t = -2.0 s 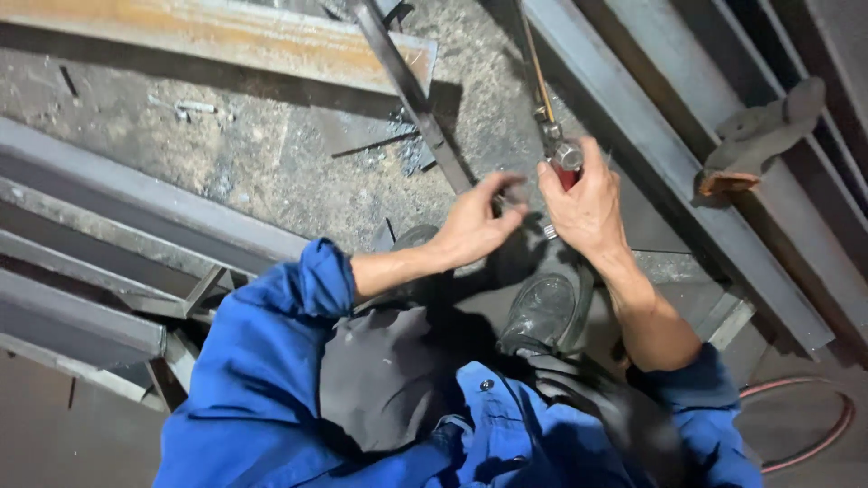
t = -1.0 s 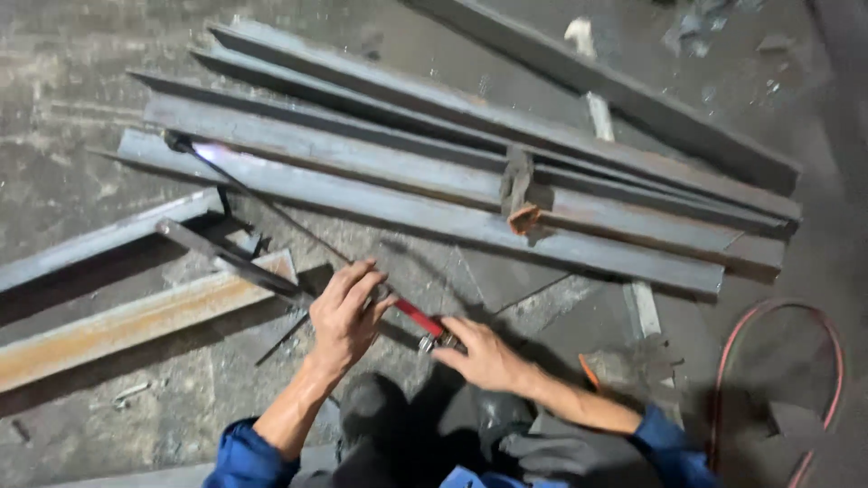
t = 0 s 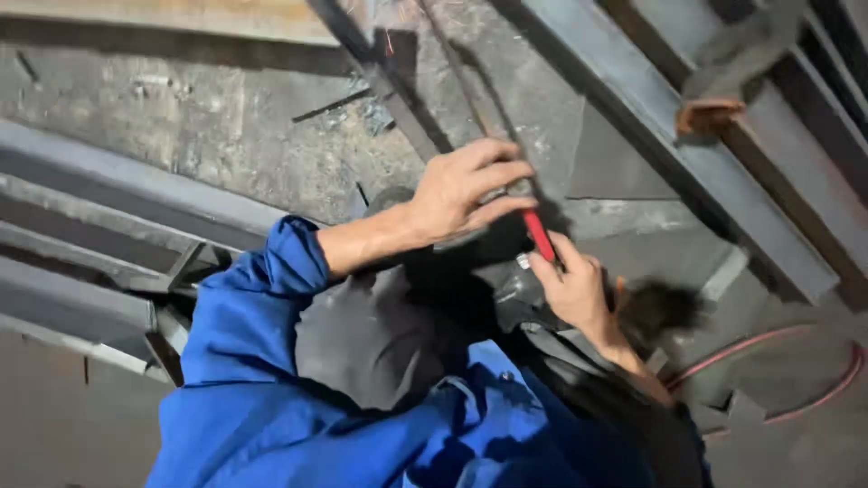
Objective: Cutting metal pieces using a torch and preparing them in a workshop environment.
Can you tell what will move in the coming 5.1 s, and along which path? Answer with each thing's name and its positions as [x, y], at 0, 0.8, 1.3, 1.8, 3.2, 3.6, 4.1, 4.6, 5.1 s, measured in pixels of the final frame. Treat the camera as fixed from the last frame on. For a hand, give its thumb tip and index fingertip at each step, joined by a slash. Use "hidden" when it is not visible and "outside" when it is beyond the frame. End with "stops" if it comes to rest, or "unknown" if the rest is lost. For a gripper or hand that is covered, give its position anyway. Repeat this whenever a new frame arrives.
cutting torch with red handle: [518, 190] [495, 199] [501, 200] [506, 197] [538, 223] [546, 225] [540, 223] [535, 223] [522, 216]
dark flat steel guide bar: [369, 65] [369, 65] [369, 65] [384, 90] [363, 74] [354, 65] [359, 64] [361, 69] [368, 70]
left hand: [522, 210]/[523, 172] [500, 211]/[492, 181] [492, 224]/[488, 176] [445, 180]/[442, 174] [297, 32]/[320, 56] [296, 27]/[321, 52] [302, 29]/[319, 28] [298, 34]/[322, 46] [308, 32]/[330, 49]
right hand: [522, 269]/[530, 247] [522, 261]/[527, 237] [522, 260]/[528, 234] [528, 255]/[531, 227] [547, 269]/[545, 240] [552, 266]/[545, 236] [546, 266]/[542, 238] stops

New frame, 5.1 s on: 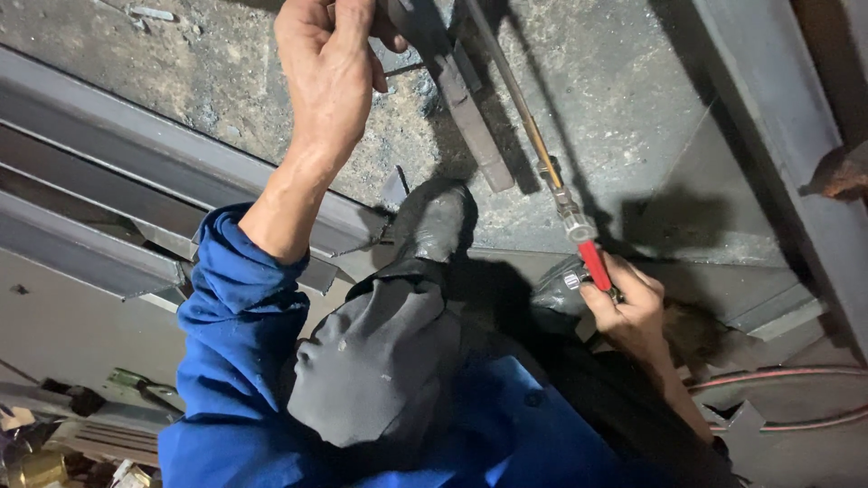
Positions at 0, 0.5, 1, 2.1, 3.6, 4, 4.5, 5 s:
cutting torch with red handle: [578, 228] [567, 222] [564, 217] [556, 206] [555, 197] stops
left hand: outside/[384, 5] outside outside [550, 235]/[554, 195] [556, 228]/[565, 189] stops
right hand: [589, 286]/[594, 251] [583, 281]/[592, 252] [581, 280]/[590, 251] [575, 270]/[580, 248] [575, 266]/[584, 238] stops

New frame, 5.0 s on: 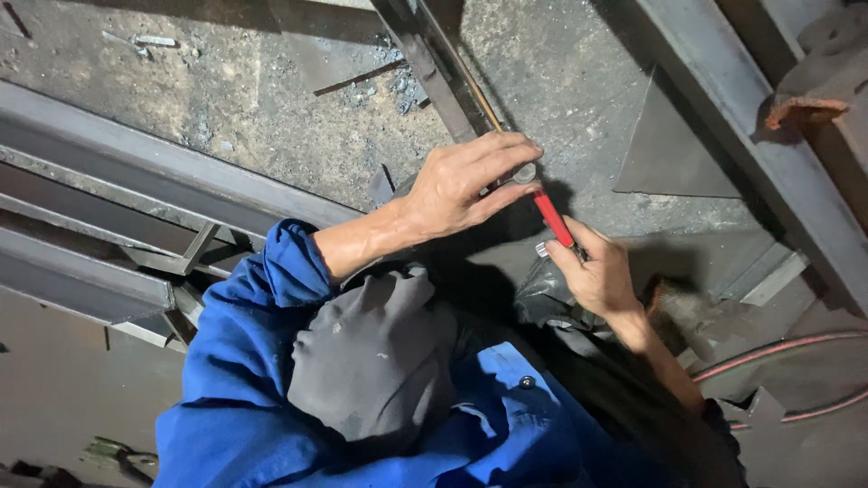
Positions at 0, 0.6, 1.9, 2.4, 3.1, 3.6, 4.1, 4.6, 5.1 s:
left hand: [531, 194]/[534, 151] [529, 195]/[533, 152] [531, 201]/[532, 157] [531, 267]/[523, 245] [543, 259]/[527, 247] [524, 205]/[525, 188] [516, 182]/[530, 173] [515, 183]/[535, 174] [521, 183]/[539, 167]

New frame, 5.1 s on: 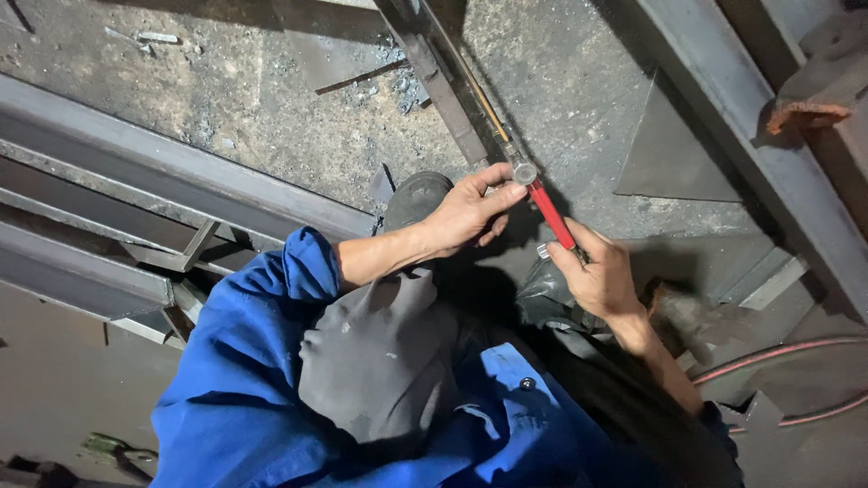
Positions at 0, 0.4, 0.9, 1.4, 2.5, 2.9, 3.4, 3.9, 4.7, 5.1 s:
left hand: [520, 190]/[538, 175] [517, 187]/[529, 184] [532, 201]/[529, 126] [531, 196]/[538, 152] [528, 197]/[532, 158] [526, 198]/[531, 161] [525, 200]/[527, 167] [527, 192]/[531, 159] [531, 188]/[535, 151] [534, 191]/[535, 152]

